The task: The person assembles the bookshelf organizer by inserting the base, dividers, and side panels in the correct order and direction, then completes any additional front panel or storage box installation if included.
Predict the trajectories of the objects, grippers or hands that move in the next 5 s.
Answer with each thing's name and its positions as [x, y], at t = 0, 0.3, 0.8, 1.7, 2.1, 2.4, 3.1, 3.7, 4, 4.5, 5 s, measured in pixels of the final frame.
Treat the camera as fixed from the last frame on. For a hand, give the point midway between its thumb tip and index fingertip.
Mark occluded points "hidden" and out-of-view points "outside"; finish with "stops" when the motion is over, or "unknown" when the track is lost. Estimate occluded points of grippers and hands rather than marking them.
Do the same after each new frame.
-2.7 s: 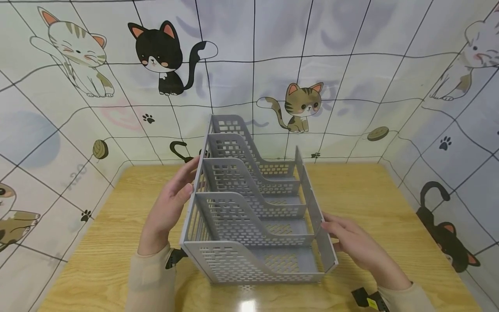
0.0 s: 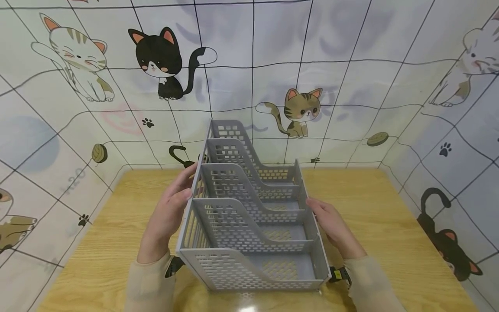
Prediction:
gray plastic file organizer: [246, 218] [246, 218] [245, 217] [246, 217] [246, 217] [246, 217] [261, 212] [253, 204] [251, 205] [253, 208] [253, 210]
narrow gray front panel: [310, 222] [310, 222] [308, 221] [307, 221] [308, 220] [308, 221] [320, 218] [312, 228] [310, 230] [312, 237] [310, 237]
left hand: [201, 175] [201, 175] [201, 175] [201, 175] [198, 178] [196, 188] [215, 206] [194, 183] [190, 188] [190, 184] [187, 179]
right hand: [308, 199] [308, 201] [308, 204] [308, 204] [310, 208] [309, 208] [321, 201] [318, 207] [313, 210] [323, 205] [329, 188]

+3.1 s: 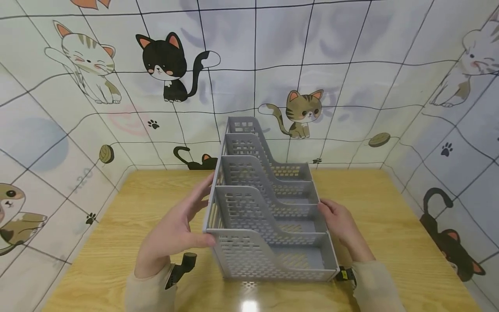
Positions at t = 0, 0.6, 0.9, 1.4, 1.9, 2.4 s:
gray plastic file organizer: [264, 211] [256, 203] [253, 204] [255, 207] [255, 209] [263, 201]
narrow gray front panel: [322, 218] [314, 227] [312, 229] [314, 236] [312, 237] [296, 251]
left hand: [219, 203] [198, 182] [194, 186] [194, 183] [191, 177] [191, 160]
right hand: [322, 201] [319, 207] [315, 209] [325, 204] [330, 188] [343, 208]

